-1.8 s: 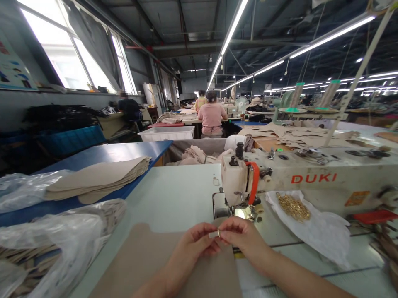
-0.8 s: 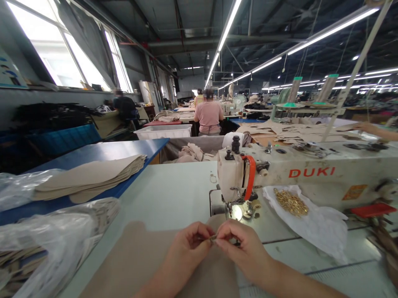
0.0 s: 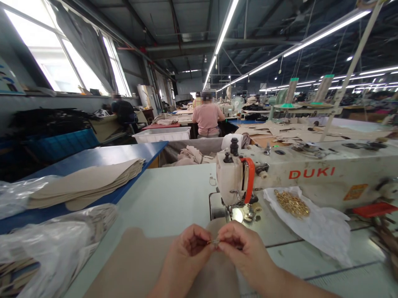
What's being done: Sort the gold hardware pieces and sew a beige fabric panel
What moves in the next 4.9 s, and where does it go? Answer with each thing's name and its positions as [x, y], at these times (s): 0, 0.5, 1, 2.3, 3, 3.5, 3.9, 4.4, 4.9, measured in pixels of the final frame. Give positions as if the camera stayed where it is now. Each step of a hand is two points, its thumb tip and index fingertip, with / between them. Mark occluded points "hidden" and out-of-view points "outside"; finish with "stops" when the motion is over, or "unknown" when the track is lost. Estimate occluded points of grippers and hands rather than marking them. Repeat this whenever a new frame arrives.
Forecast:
beige fabric panel: [159, 267] [159, 267] [168, 273] [173, 276] [175, 276] [172, 281] [169, 281] [175, 268] [177, 267]
gold ring with beige fabric tab: [215, 243] [216, 241] [246, 237] [233, 230] [233, 231] [241, 248] [235, 242] hidden hidden
left hand: [218, 246]/[208, 243] [214, 246]/[208, 245] [214, 247]/[222, 235] [225, 236]/[230, 242] [228, 236]/[231, 244] [227, 236]/[230, 245] [227, 236]/[230, 246] [228, 236]/[229, 243] [229, 233]/[231, 241]
right hand: [220, 246]/[219, 244] [224, 245]/[220, 250] [250, 245]/[250, 251] [237, 239]/[237, 245] [238, 242]/[239, 246] [253, 266]/[248, 262] [237, 263]/[238, 261] [235, 265]/[234, 264] [236, 264]/[234, 263]

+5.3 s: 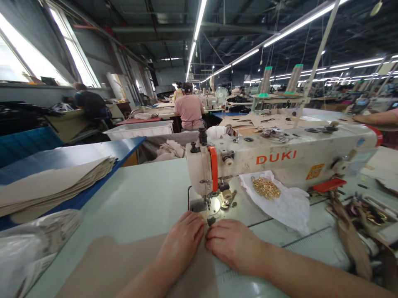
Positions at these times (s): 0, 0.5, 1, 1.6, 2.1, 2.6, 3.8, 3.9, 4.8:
beige fabric panel: [148, 267] [146, 269] [148, 267] [147, 268] [144, 270] [141, 272] [160, 232] [160, 231] [158, 238]
left hand: [205, 224]/[206, 231] [206, 224]/[206, 232] [207, 225]/[207, 232] [206, 225]/[207, 232] [204, 226]/[207, 231] [202, 227]/[206, 232] [207, 206]/[210, 210] [207, 206]/[210, 209] [204, 210]/[210, 210]
right hand: [208, 252]/[207, 250] [209, 252]/[208, 250] [208, 250]/[208, 250] [208, 250]/[208, 250] [209, 243]/[208, 241] [209, 244]/[209, 242] [212, 221]/[211, 220] [212, 221]/[211, 219] [210, 229]/[210, 227]

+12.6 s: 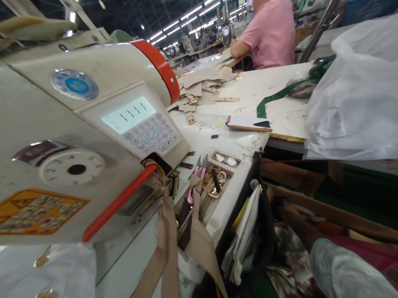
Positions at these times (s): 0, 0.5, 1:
dark blue pouch: hidden [285, 214] outside

